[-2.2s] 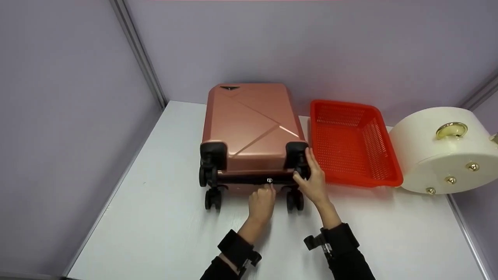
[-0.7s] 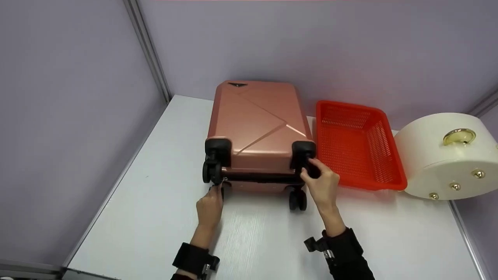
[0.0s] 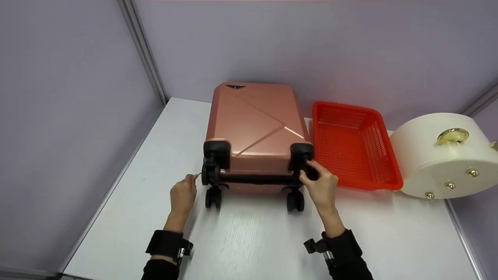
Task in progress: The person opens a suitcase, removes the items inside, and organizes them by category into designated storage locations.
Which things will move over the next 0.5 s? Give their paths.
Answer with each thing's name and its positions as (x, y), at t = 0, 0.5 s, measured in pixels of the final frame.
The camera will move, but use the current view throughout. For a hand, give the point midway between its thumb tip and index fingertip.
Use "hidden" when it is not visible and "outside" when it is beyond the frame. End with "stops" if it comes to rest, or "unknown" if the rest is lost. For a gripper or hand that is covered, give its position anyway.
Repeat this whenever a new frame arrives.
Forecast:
left hand: (194, 178) (192, 164)

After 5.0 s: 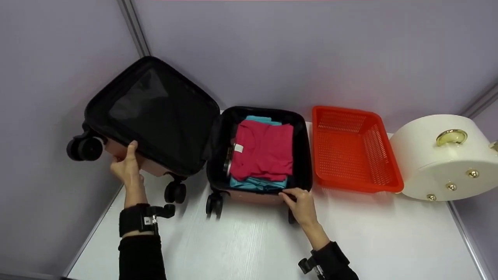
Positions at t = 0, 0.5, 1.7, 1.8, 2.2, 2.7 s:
left hand: (128, 144) (129, 165) (149, 163) (178, 162) (257, 184) (255, 191)
right hand: (280, 193) (279, 194) (309, 180) (321, 176) (339, 176) (336, 183)

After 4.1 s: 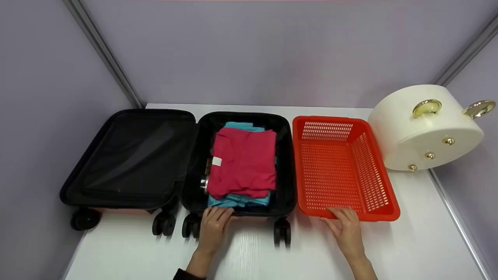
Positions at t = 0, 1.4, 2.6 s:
left hand: (234, 213) (213, 146) (217, 153)
right hand: (323, 214) (274, 139) (266, 159)

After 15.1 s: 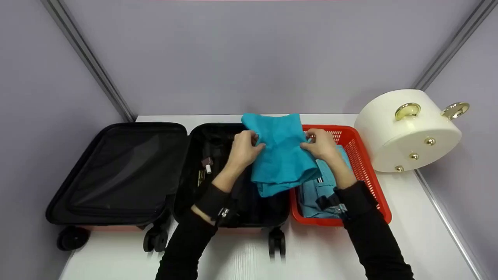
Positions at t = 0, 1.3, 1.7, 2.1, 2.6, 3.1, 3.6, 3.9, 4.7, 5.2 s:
red plastic basket: (335, 175) (335, 175) (335, 175) (335, 175) (335, 175) (334, 174) (328, 157) (324, 146) (320, 132) (320, 133)
folded teal cloth: (280, 152) (330, 177) (330, 178) (329, 171) stops
left hand: (260, 144) (301, 168) (308, 173) (305, 181) (252, 200) (242, 225) stops
right hand: (302, 142) (354, 173) (356, 176) (342, 182) (327, 211) (322, 222) (317, 201) (314, 186) (310, 167) unknown

